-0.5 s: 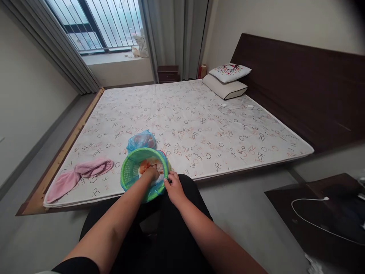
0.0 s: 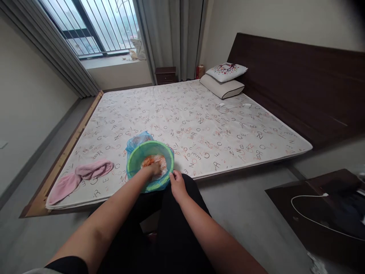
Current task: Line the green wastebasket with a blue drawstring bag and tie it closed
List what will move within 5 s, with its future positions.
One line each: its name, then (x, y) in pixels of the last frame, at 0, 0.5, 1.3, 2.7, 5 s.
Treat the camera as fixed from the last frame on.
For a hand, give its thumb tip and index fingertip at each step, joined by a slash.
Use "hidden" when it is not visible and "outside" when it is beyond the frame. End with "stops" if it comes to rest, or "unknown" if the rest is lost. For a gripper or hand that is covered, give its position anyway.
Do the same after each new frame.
green mesh wastebasket: (150, 165) (160, 164) (151, 190) (156, 197) (159, 196)
blue drawstring bag: (149, 167) (160, 166) (153, 192) (158, 199) (159, 201)
orange and white plastic bag: (154, 164) (156, 168) (146, 189) (147, 195) (146, 206)
left hand: (164, 169)/(162, 166) (130, 190)/(130, 190) (137, 185)/(137, 180) (138, 195)/(138, 194) unknown
right hand: (170, 173)/(169, 175) (176, 174)/(175, 176) (173, 198)/(175, 198) (174, 180)/(177, 176) (175, 191)/(182, 183)

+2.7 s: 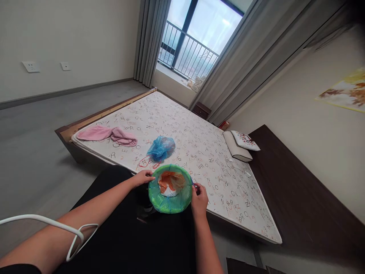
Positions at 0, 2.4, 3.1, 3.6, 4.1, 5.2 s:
green mesh wastebasket: (170, 189) (169, 190) (193, 177) stops
blue drawstring bag: (170, 192) (166, 194) (176, 184) (181, 183) (190, 177) (205, 187)
orange and white plastic bag: (171, 183) (160, 190) (181, 182) hidden hidden hidden
right hand: (194, 186)/(193, 185) (186, 194)/(190, 193) (200, 194)/(200, 196) (200, 194)/(201, 198) (216, 188)/(220, 181) (221, 182)/(221, 176)

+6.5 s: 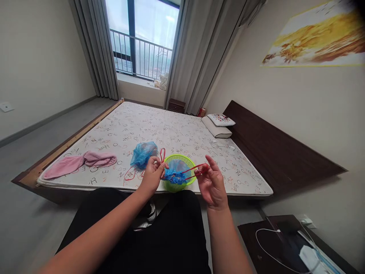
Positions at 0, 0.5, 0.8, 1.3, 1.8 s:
left hand: (167, 164)/(161, 164) (185, 190)/(182, 197) (178, 180)/(179, 186) (172, 173)/(175, 175) (167, 171)/(168, 174)
right hand: (208, 168)/(206, 157) (180, 176)/(178, 169) (178, 179)/(176, 177) (168, 196)/(166, 195) (168, 185)/(167, 179)

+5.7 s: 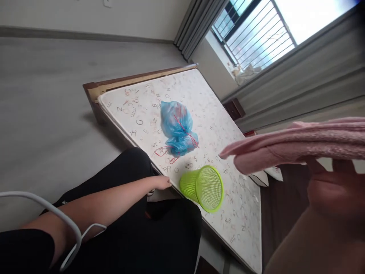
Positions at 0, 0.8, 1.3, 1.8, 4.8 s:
green mesh wastebasket: (204, 188) (199, 188) (174, 196) stops
left hand: (170, 187)/(168, 189) (176, 183)/(174, 172) (171, 179)/(177, 167) (171, 179)/(176, 171) (171, 180)/(177, 174)

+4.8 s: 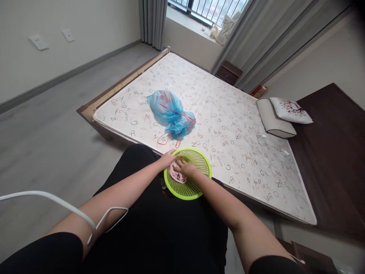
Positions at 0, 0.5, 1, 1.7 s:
green mesh wastebasket: (188, 174) (188, 175) (193, 167) (200, 157)
pink towel: (177, 172) (164, 151) (143, 119) (141, 121)

